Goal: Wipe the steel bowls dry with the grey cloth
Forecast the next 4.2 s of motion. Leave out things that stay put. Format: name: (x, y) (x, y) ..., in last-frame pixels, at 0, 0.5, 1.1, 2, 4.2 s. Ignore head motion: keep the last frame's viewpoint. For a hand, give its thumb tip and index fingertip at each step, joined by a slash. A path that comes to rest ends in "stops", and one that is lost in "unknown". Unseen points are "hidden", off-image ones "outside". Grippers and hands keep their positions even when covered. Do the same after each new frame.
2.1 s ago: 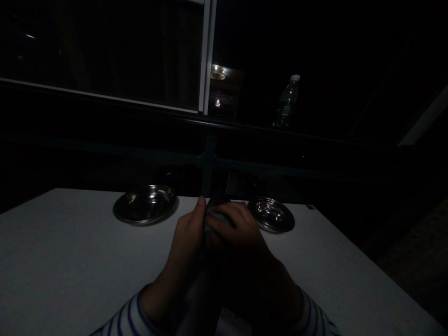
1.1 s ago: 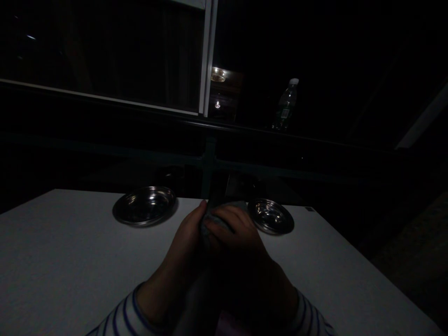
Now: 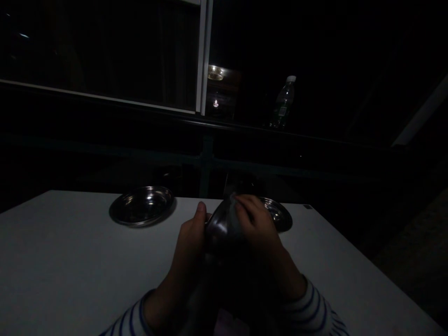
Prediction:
steel bowl: (224, 229) (221, 228) (222, 228) (218, 223) (212, 212)
grey cloth: (235, 220) (228, 228) (226, 226) (226, 218) (226, 212)
left hand: (204, 200)/(216, 231) (205, 201)/(209, 231) (209, 201)/(209, 228) (205, 198)/(214, 210) (193, 198)/(205, 218)
right hand: (236, 208)/(229, 200) (230, 213)/(223, 203) (230, 215)/(221, 204) (228, 217)/(222, 200) (198, 241)/(192, 228)

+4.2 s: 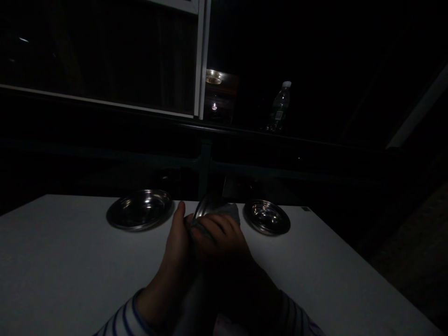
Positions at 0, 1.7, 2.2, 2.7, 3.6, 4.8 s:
steel bowl: (209, 215) hidden (214, 225) (209, 228) (209, 223) (211, 218)
grey cloth: (223, 215) (216, 218) (221, 221) (215, 217) (220, 212) (239, 216)
right hand: (194, 244)/(188, 231) (212, 229)/(205, 214) (214, 229)/(211, 206) (211, 232)/(205, 217) (209, 234)/(202, 215) (245, 206)/(239, 185)

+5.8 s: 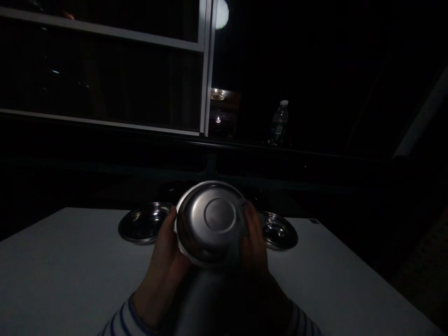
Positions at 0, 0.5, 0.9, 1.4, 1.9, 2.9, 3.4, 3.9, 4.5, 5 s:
steel bowl: (211, 224) (211, 221) (215, 216) (223, 240) (192, 221) (207, 235) (211, 240) (210, 237) (212, 237) (219, 242)
grey cloth: (240, 233) (223, 233) (223, 232) (220, 230) (235, 226) (232, 223) (233, 227) (225, 231) (218, 240) (236, 223)
left hand: (185, 208)/(195, 204) (186, 212)/(196, 208) (196, 213)/(207, 216) (213, 225)/(221, 229) (174, 205)/(177, 199) (187, 212)/(193, 211) (194, 210)/(201, 215) (196, 207)/(204, 220) (198, 209)/(204, 220) (207, 206)/(210, 223)
right hand: (244, 237)/(246, 210) (213, 256)/(208, 241) (207, 259)/(200, 244) (219, 242)/(213, 220) (244, 229)/(236, 217) (231, 237)/(228, 216) (225, 241)/(216, 227) (222, 243)/(211, 231) (220, 246)/(210, 234) (227, 243)/(220, 228)

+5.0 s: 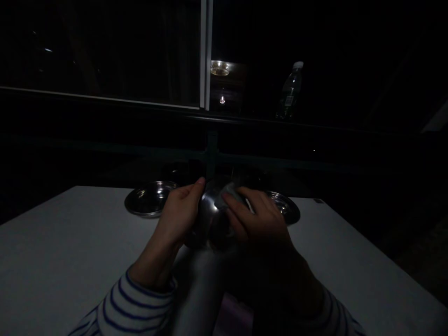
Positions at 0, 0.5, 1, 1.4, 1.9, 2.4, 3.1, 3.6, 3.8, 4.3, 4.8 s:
steel bowl: (217, 216) (216, 212) (215, 207) (217, 210) (219, 215) (216, 224) (210, 221) (214, 224) stops
grey cloth: (234, 197) (224, 217) (211, 220) (217, 226) (230, 211) (239, 198) (229, 206) (239, 201) (235, 206) (233, 206) (241, 200)
left hand: (205, 181)/(208, 198) (203, 185)/(206, 200) (202, 186)/(206, 203) (204, 188)/(208, 205) (207, 189)/(210, 207) (205, 187)/(211, 202) (202, 186)/(206, 204) (203, 186)/(207, 204) (207, 188)/(210, 207) (207, 187)/(208, 206) (206, 189)/(209, 201)
right hand: (225, 215)/(218, 202) (218, 229)/(208, 216) (217, 236)/(206, 221) (219, 231)/(208, 219) (225, 228)/(218, 214) (229, 221)/(222, 204) (223, 224)/(216, 209) (237, 216)/(231, 201) (233, 221)/(224, 206) (235, 221)/(225, 206) (243, 216)/(232, 200)

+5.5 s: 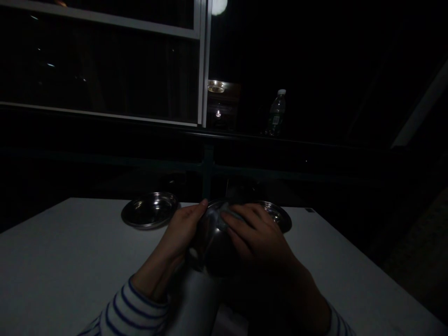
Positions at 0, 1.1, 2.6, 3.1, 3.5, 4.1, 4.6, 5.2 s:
steel bowl: (216, 238) (214, 224) hidden (203, 205) (206, 205) (206, 203) (206, 207) (207, 207)
grey cloth: (228, 215) (217, 228) (215, 233) (222, 224) (225, 224) (223, 223) (211, 231) (234, 213)
left hand: (207, 200)/(209, 215) (196, 198)/(202, 207) unknown
right hand: (235, 228)/(225, 212) (216, 239)/(206, 227) (215, 245)/(203, 238) (221, 242)/(209, 237) (224, 240)/(212, 233) (222, 241)/(210, 235) (220, 239)/(210, 233) (230, 227)/(223, 216)

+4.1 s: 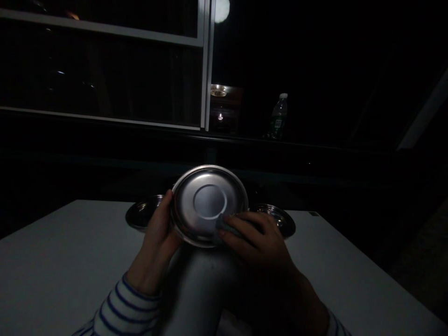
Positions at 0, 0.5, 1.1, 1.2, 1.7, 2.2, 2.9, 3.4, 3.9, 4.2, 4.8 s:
steel bowl: (209, 206) (209, 210) (210, 210) (208, 209) (211, 214) (214, 224) (219, 241) (218, 236) (221, 231) stops
grey cloth: (227, 226) (215, 234) (237, 216) (229, 225) (240, 214) (239, 211) (237, 209) (231, 227) (232, 223) (219, 233) (224, 227)
left hand: (180, 194)/(187, 191) (185, 197)/(188, 194) (184, 195)/(189, 193) (185, 196)/(188, 194) (182, 196)/(190, 195) (188, 197)/(196, 200) (204, 203)/(209, 212) (201, 204)/(206, 211) (198, 203)/(204, 207) stops
right hand: (226, 244)/(214, 238) (224, 242)/(214, 236) (234, 230)/(227, 219) (230, 233)/(223, 224) (239, 229)/(231, 215) (245, 224)/(237, 209) (241, 223)/(232, 209) (234, 232)/(228, 224) (234, 233)/(227, 226) (231, 246)/(219, 239) (239, 236)/(229, 224)

